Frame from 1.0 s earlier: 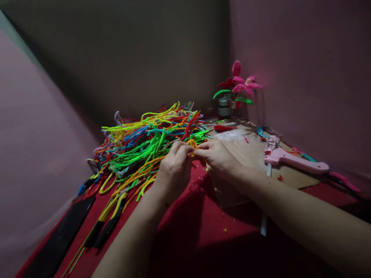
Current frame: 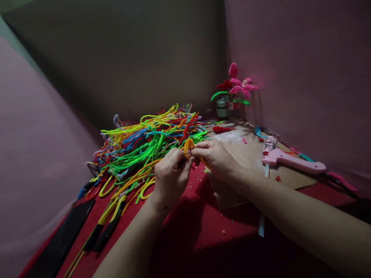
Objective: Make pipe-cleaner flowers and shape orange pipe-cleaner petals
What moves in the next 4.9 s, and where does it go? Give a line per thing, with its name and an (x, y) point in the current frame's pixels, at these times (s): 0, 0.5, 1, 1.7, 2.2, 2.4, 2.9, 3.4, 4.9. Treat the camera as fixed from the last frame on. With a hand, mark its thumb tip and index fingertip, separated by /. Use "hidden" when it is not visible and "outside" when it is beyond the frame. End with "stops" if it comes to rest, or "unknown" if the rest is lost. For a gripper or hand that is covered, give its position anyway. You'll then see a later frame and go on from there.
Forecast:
left hand: (191, 159)/(189, 164) (188, 157)/(186, 161) (192, 158)/(186, 146) (193, 167)/(192, 147) (195, 166)/(195, 156) (195, 157)/(194, 155) (190, 154)/(188, 156) (183, 150)/(180, 152) (190, 159)/(187, 158)
right hand: (190, 153)/(190, 157) (188, 151)/(190, 157) (191, 148)/(195, 151) (193, 152)/(195, 150) (194, 151)/(197, 153) (193, 151)/(196, 151) (191, 149)/(193, 151) (189, 157)/(193, 158) (192, 155)/(191, 160)

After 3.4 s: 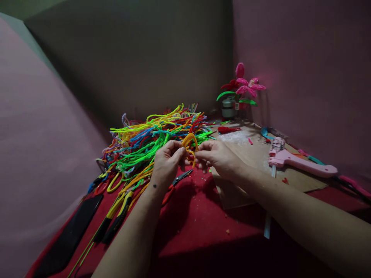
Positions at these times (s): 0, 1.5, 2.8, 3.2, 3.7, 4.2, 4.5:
orange pipe-cleaner petal: (190, 141) (193, 148) (198, 146) stops
left hand: (188, 149)/(185, 150) (195, 158)/(193, 157) (198, 158)/(193, 157) (195, 158)/(192, 158) (194, 157)/(191, 157) (197, 157)/(193, 157) (196, 159)/(195, 158)

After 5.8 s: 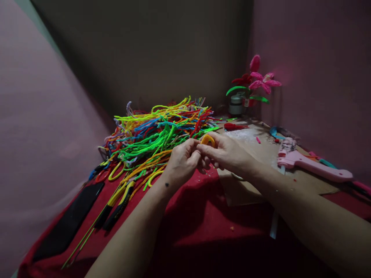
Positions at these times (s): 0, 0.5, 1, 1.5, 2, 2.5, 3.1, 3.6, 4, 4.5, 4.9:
left hand: (203, 153)/(206, 151) (204, 154)/(204, 154) (198, 147)/(198, 147) (208, 148)/(208, 149) (207, 147)/(204, 152) (208, 150)/(204, 157) (206, 151)/(202, 157) (206, 153)/(200, 159) (206, 152)/(206, 153) (200, 150)/(203, 151) (201, 149)/(202, 149)
right hand: (199, 146)/(203, 149) (208, 134)/(208, 141) (207, 135)/(209, 143) (209, 134)/(212, 141) (209, 131)/(210, 140) (208, 131)/(210, 142) (209, 134)/(208, 139) (206, 139)/(206, 146) (204, 144)/(205, 149) (202, 145)/(206, 151) (201, 148)/(204, 152)

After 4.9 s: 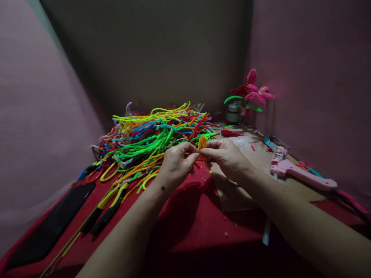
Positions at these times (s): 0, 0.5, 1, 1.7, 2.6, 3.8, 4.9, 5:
orange pipe-cleaner petal: (202, 144) (193, 151) (195, 152) (195, 153) (195, 157) (195, 154) (200, 147) (201, 148)
left hand: (200, 153)/(200, 154) (199, 149)/(197, 153) (202, 153)/(198, 158) (200, 153)/(196, 156) (195, 152)/(199, 154) (200, 152)/(199, 158) (193, 152)/(194, 156) (191, 146)/(191, 146)
right hand: (200, 152)/(202, 157) (198, 153)/(204, 166) (201, 158)/(200, 164) (200, 160)/(199, 167) (194, 164)/(199, 171) (196, 163)/(197, 168) (199, 153)/(206, 161) (201, 155)/(209, 162)

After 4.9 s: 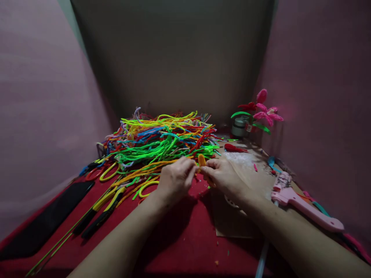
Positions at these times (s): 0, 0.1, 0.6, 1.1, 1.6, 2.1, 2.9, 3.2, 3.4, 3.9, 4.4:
orange pipe-cleaner petal: (202, 162) (202, 164) (201, 169) (200, 171) (210, 159) (216, 155) (216, 158) (218, 156) (213, 159) (210, 160) (208, 161)
left hand: (194, 167)/(195, 170) (193, 160)/(193, 160) (198, 167)/(199, 172) (198, 164)/(198, 168) (202, 169)/(197, 180) (214, 171)/(215, 175) (216, 182)/(213, 188) (210, 173)/(206, 176) (204, 170)/(205, 164) (203, 170)/(201, 176) (203, 170)/(204, 173)
right hand: (200, 169)/(206, 178) (202, 172)/(209, 181) (201, 178)/(208, 185) (198, 177)/(207, 184) (205, 163)/(210, 172) (211, 159)/(209, 160) (211, 163)/(210, 165) (213, 160)/(211, 163) (208, 163)/(208, 168) (205, 166)/(211, 175) (208, 173)/(205, 175)

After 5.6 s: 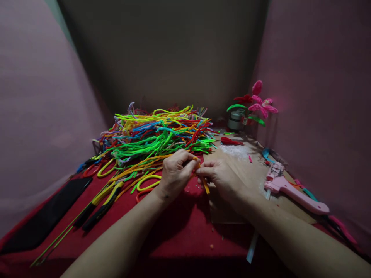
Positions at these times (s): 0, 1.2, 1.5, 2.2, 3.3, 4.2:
orange pipe-cleaner petal: (198, 165) (203, 158) (205, 157) (201, 151) (204, 152) (209, 149)
left hand: (197, 160)/(198, 164) (199, 165)/(198, 169) (198, 165)/(196, 171) (195, 159)/(194, 164) (196, 162)/(193, 168) (209, 166)/(205, 173)
right hand: (199, 174)/(200, 179) (200, 165)/(204, 168) (201, 164)/(204, 167) (198, 158)/(203, 162) (199, 158)/(204, 162) (202, 153)/(204, 157)

